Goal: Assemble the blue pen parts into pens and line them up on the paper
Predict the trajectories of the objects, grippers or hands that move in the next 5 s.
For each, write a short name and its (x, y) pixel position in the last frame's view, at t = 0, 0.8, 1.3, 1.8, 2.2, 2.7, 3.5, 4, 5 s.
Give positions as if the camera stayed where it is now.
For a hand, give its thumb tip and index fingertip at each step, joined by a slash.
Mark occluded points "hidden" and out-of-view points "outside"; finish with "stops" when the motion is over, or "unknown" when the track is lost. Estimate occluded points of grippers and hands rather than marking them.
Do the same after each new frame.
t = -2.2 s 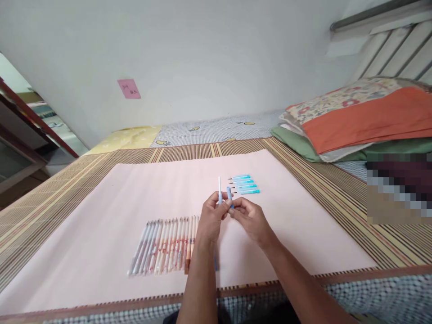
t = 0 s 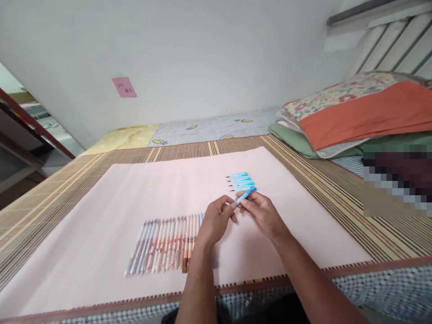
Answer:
light blue pen front barrel with refill: (233, 207) (237, 211) (235, 218) (238, 211) (238, 206) (237, 215) (214, 193) (205, 196) (208, 195)
blue pen rear barrel with topper: (246, 194) (252, 192) (249, 188) (251, 185) (250, 185) (247, 186) (245, 204) (240, 200) (231, 204)
left hand: (238, 202)/(237, 209) (243, 207)/(240, 207) (243, 202)/(241, 195) (243, 201)/(240, 189) (244, 202)/(242, 189) (242, 202)/(242, 189) (222, 191)/(224, 192) (208, 193)/(212, 195) (211, 189)/(213, 196)
right hand: (241, 199)/(236, 195) (246, 198)/(242, 196) (247, 196)/(241, 194) (248, 190)/(242, 193) (242, 193)/(242, 201) (242, 195)/(237, 197) (229, 198)/(229, 203) (231, 200)/(225, 195) (228, 205)/(225, 203)

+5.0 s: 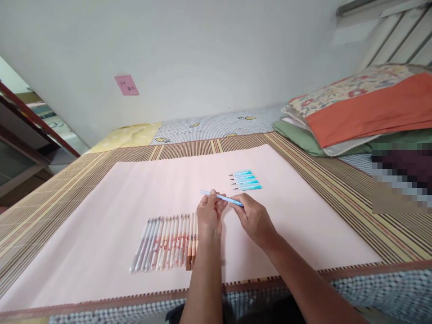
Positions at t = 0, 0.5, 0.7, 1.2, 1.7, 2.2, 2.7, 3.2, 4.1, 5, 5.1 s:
light blue pen front barrel with refill: (211, 193) (215, 192) (216, 193) (215, 191) (211, 193) (221, 195) (213, 194) (221, 196) (226, 196) (230, 195) (230, 194)
blue pen rear barrel with topper: (235, 202) (233, 202) (233, 204) (242, 206) (245, 209) (238, 206) (235, 207) (238, 206) (240, 206) (254, 213) (253, 212)
left hand: (215, 187)/(217, 194) (225, 190)/(226, 196) (226, 190)/(226, 199) (226, 192)/(224, 190) (222, 190)/(219, 201) (234, 194)/(229, 202) (223, 190)/(219, 201) (235, 195)/(229, 203) (240, 200)/(238, 199) (242, 200)/(246, 198) (241, 198)/(244, 197)
right hand: (232, 203)/(229, 202) (233, 204)/(234, 208) (234, 206)/(234, 211) (237, 204)/(229, 200) (238, 207)/(234, 209) (238, 206)/(236, 210) (237, 207)/(235, 212) (239, 207)/(237, 211) (245, 205)/(247, 206) (248, 197)/(250, 201) (250, 197)/(250, 200)

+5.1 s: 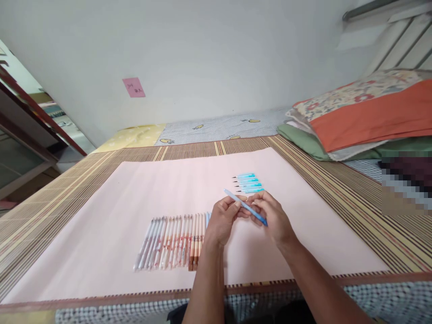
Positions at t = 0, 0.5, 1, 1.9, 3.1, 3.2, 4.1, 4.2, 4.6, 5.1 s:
light blue pen front barrel with refill: (234, 196) (228, 196) (230, 197) (231, 199) (223, 201) (221, 202) (221, 200) (220, 199) (216, 196) (217, 199)
blue pen rear barrel with topper: (257, 215) (253, 208) (251, 211) (243, 209) (247, 221) (235, 212) (244, 210) (244, 206) (245, 207) (241, 221)
left hand: (245, 200)/(248, 200) (239, 198)/(240, 195) (240, 199)/(239, 197) (233, 199)/(236, 193) (225, 193)/(220, 200) (222, 192)/(216, 202) (212, 189)/(215, 193) (211, 189)/(212, 192) (217, 190)/(216, 191) (224, 195)/(223, 193)
right hand: (253, 200)/(254, 203) (244, 204)/(244, 207) (240, 208)/(248, 209) (243, 209)/(246, 219) (239, 206)/(231, 218) (236, 211)/(233, 213) (255, 200)/(237, 202) (255, 204)/(239, 200) (257, 209)/(243, 204) (239, 218)/(237, 220)

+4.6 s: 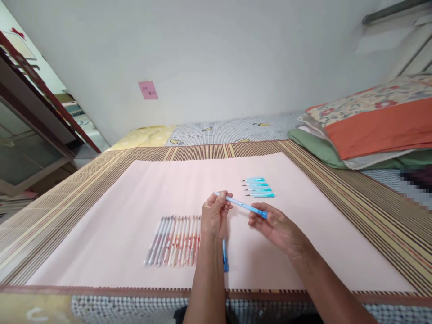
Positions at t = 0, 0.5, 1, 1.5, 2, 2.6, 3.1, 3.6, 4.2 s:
light blue pen front barrel with refill: (226, 198) (227, 201) (234, 225) (232, 224) (229, 220) (227, 204) stops
blue pen rear barrel with topper: (256, 211) (249, 225) (242, 253) (236, 255) (232, 247) (232, 237) (230, 237) stops
left hand: (227, 191)/(226, 193) (235, 197)/(233, 195) (196, 193)/(197, 193) (198, 194)/(198, 193) (202, 193)/(203, 193) (230, 196)/(232, 200) stops
right hand: (268, 213)/(253, 207) (249, 221)/(246, 223) (236, 246)/(233, 221) (233, 259)/(231, 260) (244, 260)/(242, 260) (241, 249)/(241, 252) (241, 251)/(240, 249) (238, 251)/(239, 247) (240, 251)/(237, 254)

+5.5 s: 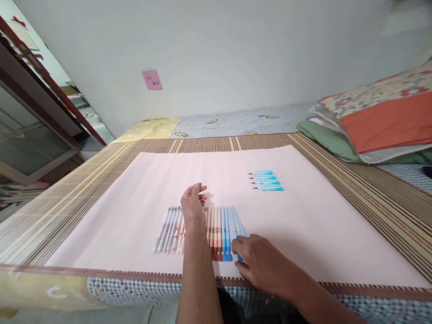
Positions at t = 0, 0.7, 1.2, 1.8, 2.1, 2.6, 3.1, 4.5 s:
light blue pen front barrel: (227, 218) (244, 210) (244, 195) (238, 194) (230, 188) (236, 188) (257, 201) (265, 198)
blue pen rear barrel with topper: (228, 247) (245, 235) (244, 226) (242, 228) (251, 213) (264, 197) (289, 195) (299, 190)
blue pen with topper: (234, 232) (241, 238) stops
left hand: (200, 183)/(201, 184) (214, 182)/(215, 186) (247, 189)/(247, 197) (241, 188)/(240, 192) (230, 184)/(231, 185) (239, 189)/(239, 185) (260, 207)/(254, 201) (266, 196)/(263, 201)
right hand: (240, 260)/(238, 261) (248, 249)/(252, 247) (249, 240)/(251, 242) (244, 243)/(247, 240) (254, 222)/(254, 220) (271, 200)/(269, 197) (277, 194)/(271, 192) (275, 190)/(272, 197)

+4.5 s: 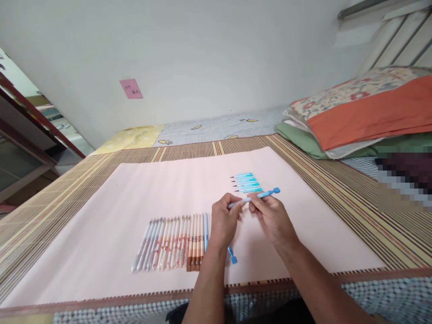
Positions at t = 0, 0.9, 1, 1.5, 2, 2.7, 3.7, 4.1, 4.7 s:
light blue pen front barrel: (238, 203) (232, 205) (231, 204) (231, 200) (222, 192) (233, 199) (231, 201) (233, 204) (222, 203)
blue pen rear barrel with topper: (267, 193) (258, 198) (261, 196) (267, 196) (244, 218) (233, 228) stops
thin white pen refill: hidden hidden (241, 202) (244, 198) (232, 183) (247, 195) (258, 204) (263, 208) hidden
left hand: (244, 200)/(242, 205) (241, 201)/(234, 204) (235, 195)/(234, 207) (228, 191)/(229, 205) (215, 186)/(219, 199) (229, 196)/(226, 205) (230, 199)/(227, 199) (236, 204)/(237, 203) (218, 194)/(216, 201)
right hand: (251, 194)/(250, 200) (246, 197)/(246, 202) (247, 197)/(245, 199) (250, 195)/(250, 195) (238, 211)/(232, 210) (251, 193)/(247, 191) (253, 190)/(240, 195) (247, 194)/(232, 197) (253, 191)/(242, 193)

